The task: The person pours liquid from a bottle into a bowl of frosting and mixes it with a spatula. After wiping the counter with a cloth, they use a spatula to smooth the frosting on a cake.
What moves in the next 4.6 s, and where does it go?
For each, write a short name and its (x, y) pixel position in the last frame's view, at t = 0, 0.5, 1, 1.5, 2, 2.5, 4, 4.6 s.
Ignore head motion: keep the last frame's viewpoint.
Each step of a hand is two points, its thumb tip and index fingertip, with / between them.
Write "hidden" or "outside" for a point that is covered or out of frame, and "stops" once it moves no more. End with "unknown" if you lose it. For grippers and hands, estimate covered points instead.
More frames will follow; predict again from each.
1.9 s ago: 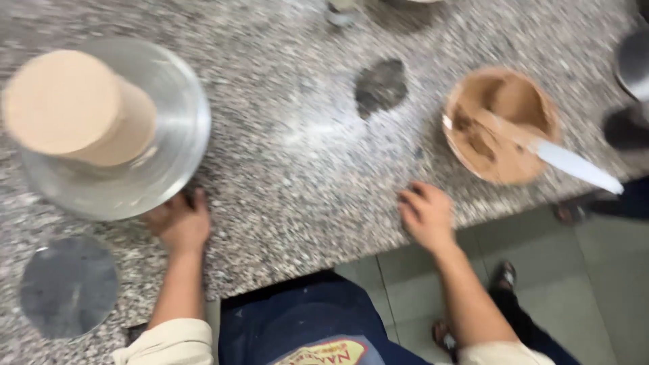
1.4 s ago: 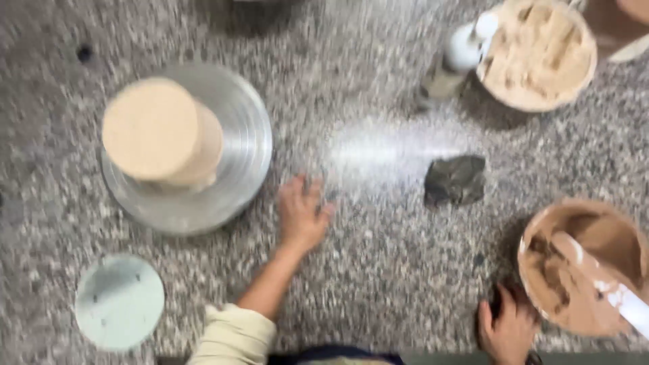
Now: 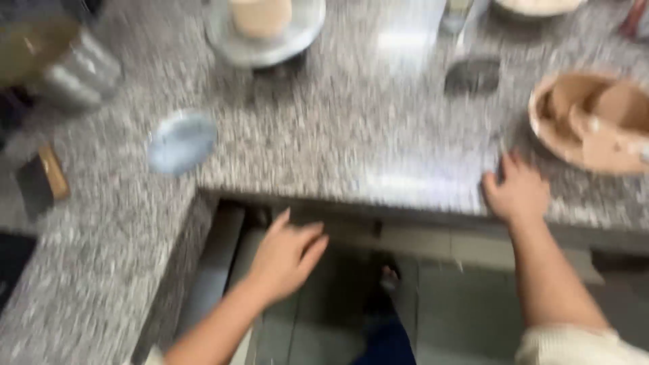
large clear plastic bottle with orange cap: hidden outside outside outside (357, 158) (394, 156) (380, 159) (385, 161)
left hand: (323, 244)/(319, 231) (349, 136)/(342, 110) (328, 101)/(327, 69) (336, 51)/(321, 15) (364, 177)/(364, 115) (401, 187)/(410, 114) (423, 156)/(436, 105) (422, 157)/(436, 103)
right hand: (484, 171)/(504, 157) outside outside outside (397, 152)/(393, 69) (408, 188)/(398, 155) (395, 181)/(393, 150) (394, 182)/(393, 150)

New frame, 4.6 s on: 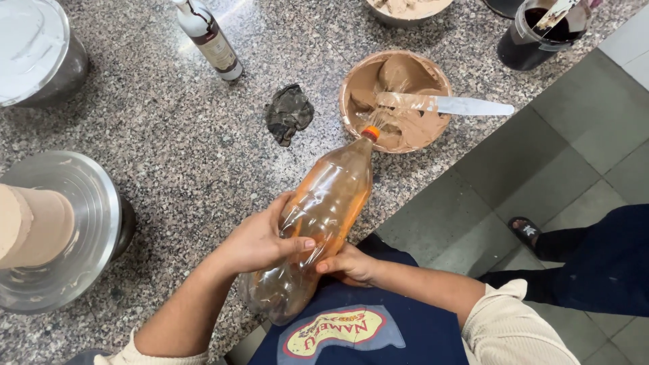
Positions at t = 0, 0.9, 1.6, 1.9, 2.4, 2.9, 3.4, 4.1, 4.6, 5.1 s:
large clear plastic bottle with orange cap: (315, 221) (239, 211) (194, 114) stops
bowl of brown chocolate frosting: (396, 101) (396, 101) (396, 101) (408, 99) (341, 145) (283, 182) (283, 173) (280, 170) (284, 179) (278, 169)
metal icing spatula: (446, 104) (446, 104) (446, 104) (455, 95) (382, 154) (302, 196) (312, 172) (312, 207) (322, 171) (315, 202)
left hand: (313, 246)/(291, 192) (266, 251)/(236, 205) (293, 166)/(294, 160) (364, 148)/(366, 137) (298, 195)/(292, 176) (311, 222)/(267, 198) (299, 214)/(263, 197) (290, 204)/(265, 194) (304, 211)/(259, 191) (289, 204)/(257, 189)
right hand: (320, 266)/(301, 237) (273, 243)/(271, 197) (487, 131)/(494, 117) (496, 93)/(501, 83) (402, 161)/(391, 149) (335, 198)/(318, 191) (364, 162)/(348, 160) (353, 209)/(331, 211) (365, 161)/(346, 166) (350, 198)/(333, 203)

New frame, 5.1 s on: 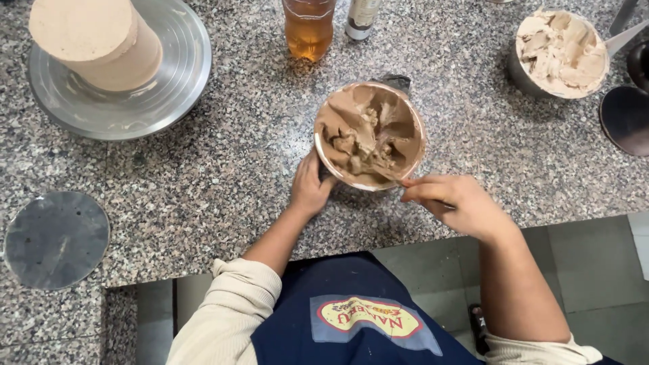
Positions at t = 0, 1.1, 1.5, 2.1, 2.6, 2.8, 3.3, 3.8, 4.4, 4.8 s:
bowl of brown chocolate frosting: (369, 136) (381, 138) (379, 140) (389, 151) (397, 142) (395, 151) (407, 151) (404, 157) (418, 162) (411, 159)
metal icing spatula: (404, 182) (416, 169) (385, 181) (459, 183) (399, 194) (423, 183) (466, 176) (446, 188) (468, 183) (419, 199)
left hand: (339, 174)/(317, 143) (357, 175)/(339, 116) (374, 187)/(343, 142) (356, 187)/(334, 135) (383, 192)/(363, 142) (389, 206)/(355, 155) (380, 188)/(361, 130) (391, 216)/(359, 168) (390, 222)/(363, 169) (394, 207)/(371, 156)
right hand: (422, 200)/(405, 195) (443, 186)/(429, 174) (401, 190)/(396, 184) (478, 194)/(481, 187) (413, 210)/(404, 205) (442, 189)/(439, 182) (482, 190)/(476, 187) (464, 193)/(467, 185) (479, 194)/(476, 190) (435, 210)/(428, 205)

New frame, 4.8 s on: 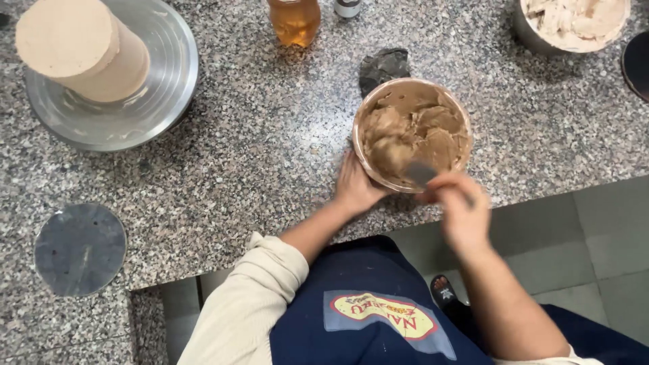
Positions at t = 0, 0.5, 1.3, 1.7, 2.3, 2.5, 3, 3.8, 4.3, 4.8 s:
metal icing spatula: (426, 175) (442, 166) (437, 175) stops
left hand: (400, 188)/(370, 137) (358, 198)/(343, 162) (323, 228)/(330, 200) (320, 236)/(328, 207) (322, 221)/(312, 198) (328, 227)/(316, 204) (327, 224)/(315, 202) (323, 221)/(312, 200) (340, 218)/(327, 198) (286, 213)/(289, 201)
right hand: (443, 188)/(435, 183) (443, 188)/(444, 165) (355, 319)/(355, 295) (342, 319)/(341, 299) (395, 348)/(391, 330) (422, 361)/(415, 345) (412, 343)/(404, 330) (422, 356)/(410, 336) (387, 327)/(385, 309) (357, 253)/(357, 246)

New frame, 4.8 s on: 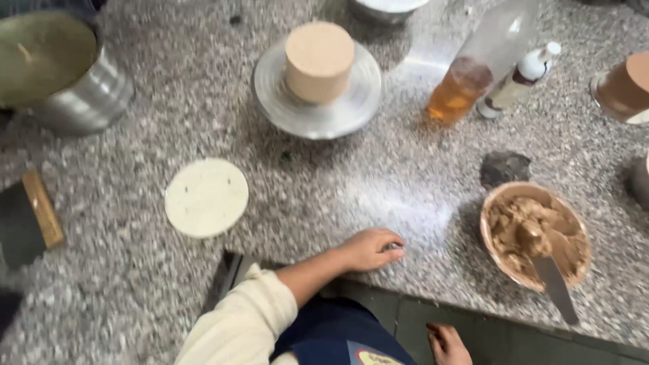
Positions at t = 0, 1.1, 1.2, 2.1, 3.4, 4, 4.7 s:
bowl of brown chocolate frosting: (534, 235) (534, 235) (574, 244) (590, 237) (590, 237) (590, 237) (499, 222)
metal icing spatula: (553, 283) (553, 283) (553, 283) (553, 283) (553, 283) (639, 275) (544, 258)
dark crumpled cloth: (505, 168) (505, 168) (505, 168) (467, 250) (441, 260) (384, 186) (372, 195)
left hand: (399, 255)/(400, 245) (475, 242)/(483, 229) (490, 252)/(497, 243) (462, 275)/(468, 251) (429, 275)/(452, 259) (402, 220)/(387, 192) (423, 284)/(418, 247)
right hand: (427, 328)/(427, 320) (463, 281)/(469, 270) (471, 285)/(475, 273) (491, 287)/(493, 278) (550, 316)/(561, 309) (642, 285)/outside (535, 259)/(533, 242)

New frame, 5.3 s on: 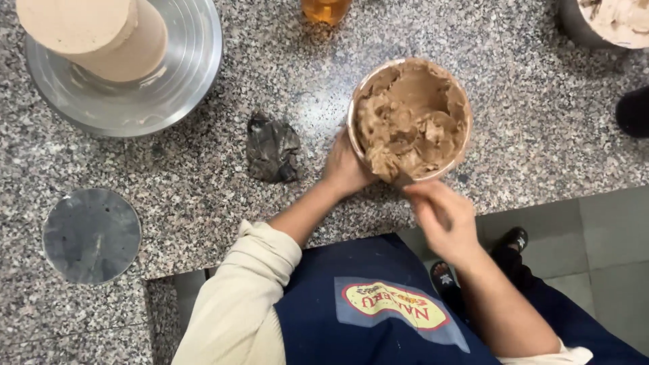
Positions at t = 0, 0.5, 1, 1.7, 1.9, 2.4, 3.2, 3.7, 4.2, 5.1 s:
bowl of brown chocolate frosting: (410, 120) (420, 117) (427, 126) (443, 124) (452, 128) (451, 131) (453, 145) (451, 141) (466, 139) (466, 139)
metal icing spatula: (411, 188) (436, 165) (480, 162) (469, 161) (483, 180) (453, 195) (443, 204) (459, 177) (508, 169) (505, 171)
dark crumpled cloth: (272, 148) (272, 148) (272, 148) (272, 148) (272, 148) (272, 148) (272, 148) (272, 148) (272, 148) (281, 130)
left hand: (390, 170)/(375, 121) (409, 173)/(378, 106) (400, 206)/(371, 134) (421, 186)/(392, 115) (412, 182)/(372, 109) (426, 175)/(405, 127) (422, 185)/(400, 131) (425, 194)/(409, 133) (396, 203)/(395, 157) (349, 159)/(336, 141)
right hand: (421, 202)/(411, 192) (454, 182)/(444, 171) (486, 173)/(478, 163) (486, 172)/(481, 158) (494, 189)/(487, 176) (460, 208)/(455, 194) (456, 222)/(446, 207) (479, 192)/(471, 179) (528, 185)/(523, 175) (529, 186)/(524, 175)

